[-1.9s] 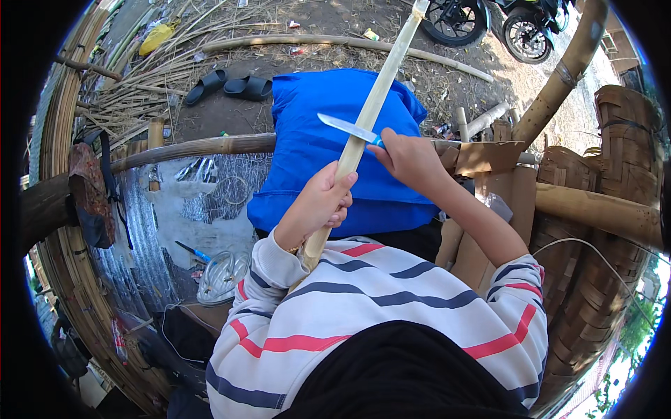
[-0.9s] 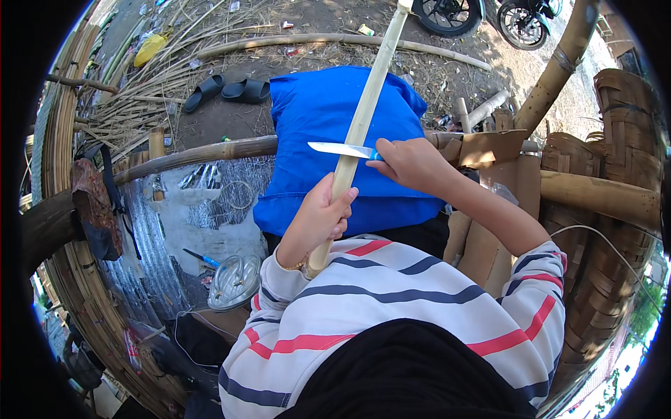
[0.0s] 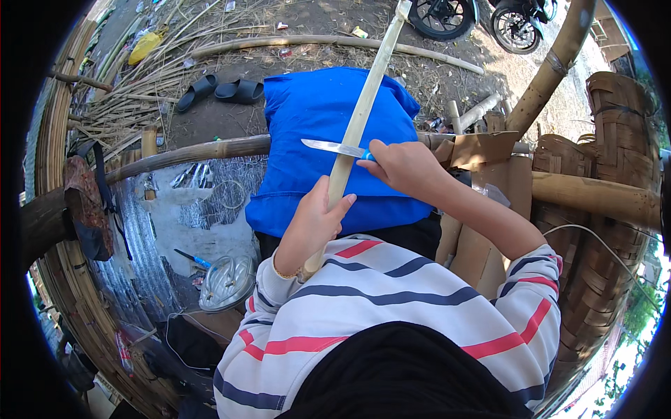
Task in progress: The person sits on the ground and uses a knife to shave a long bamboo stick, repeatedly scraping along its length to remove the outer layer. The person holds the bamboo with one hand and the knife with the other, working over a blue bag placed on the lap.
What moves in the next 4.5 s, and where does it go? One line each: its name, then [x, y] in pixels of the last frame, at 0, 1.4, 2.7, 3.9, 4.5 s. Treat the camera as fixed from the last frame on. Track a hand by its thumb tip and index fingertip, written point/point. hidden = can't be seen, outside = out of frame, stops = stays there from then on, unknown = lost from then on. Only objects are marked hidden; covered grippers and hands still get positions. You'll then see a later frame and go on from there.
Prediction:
long pale split bamboo stick: [354, 132] [348, 142] [341, 126] [359, 100] [372, 103]
knife with blue handle: [354, 152] [418, 72] [355, 135] [383, 67] [429, 30]
left hand: [355, 196]/[341, 196] [349, 205]/[330, 208] [344, 201]/[342, 177] [341, 209]/[331, 196] [346, 212]/[335, 201]
right hand: [364, 167]/[387, 160] [419, 77]/[434, 84] [362, 130]/[382, 126] [390, 82]/[401, 80] [427, 43]/[438, 48]

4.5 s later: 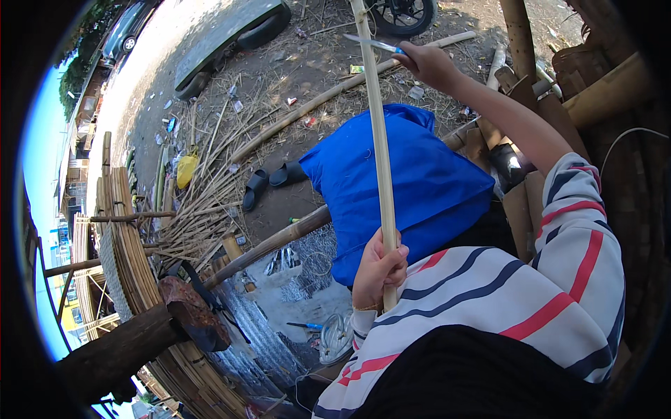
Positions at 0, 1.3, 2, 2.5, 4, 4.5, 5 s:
long pale split bamboo stick: [381, 145] [388, 137] [369, 151] [351, 162] [364, 187] [355, 191] [365, 187]
knife with blue handle: [388, 47] [378, 57] [373, 88] [381, 139] [384, 193] [371, 162] [373, 179]
left hand: [404, 245]/[393, 239] [412, 243]/[401, 236] [401, 238]/[390, 231] [376, 208]/[373, 207] [385, 214]/[382, 208] [375, 200]/[372, 208] [385, 212]/[382, 218]
right hand: [394, 60]/[406, 56] [391, 38]/[400, 30] [382, 98]/[394, 92] [378, 156]/[371, 165] [393, 206]/[409, 191] [378, 165]/[400, 157] [383, 189]/[401, 176]

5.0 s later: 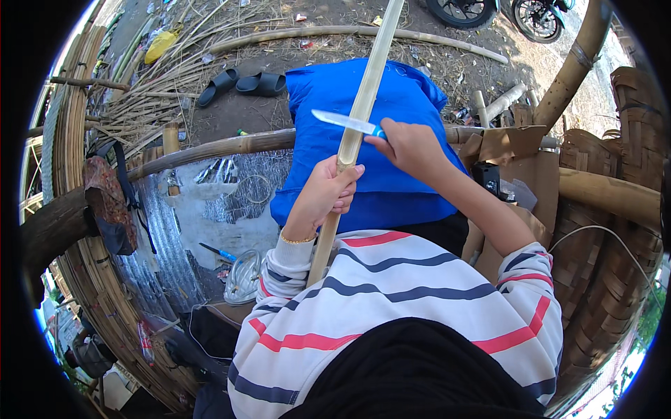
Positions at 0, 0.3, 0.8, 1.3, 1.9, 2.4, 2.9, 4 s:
long pale split bamboo stick: [354, 131] [347, 130] [346, 132] [360, 140] [357, 136] [362, 146] [369, 137] [359, 141]
knife with blue handle: [363, 127] [354, 126] [356, 126] [381, 96] [354, 120] [416, 76] [369, 142] [393, 89]
left hand: [364, 166]/[356, 170] [358, 155]/[350, 157] [354, 160]/[346, 163] [362, 172]/[350, 176] [361, 162]/[349, 165] [358, 189]/[345, 193] [362, 185]/[348, 188] [359, 179]/[345, 182]
right hand: [369, 142]/[392, 138] [363, 135]/[391, 137] [368, 134]/[395, 136] [380, 118]/[407, 123] [359, 133]/[389, 130] [409, 87]/[433, 94] [379, 150]/[407, 146] [395, 105]/[420, 112]

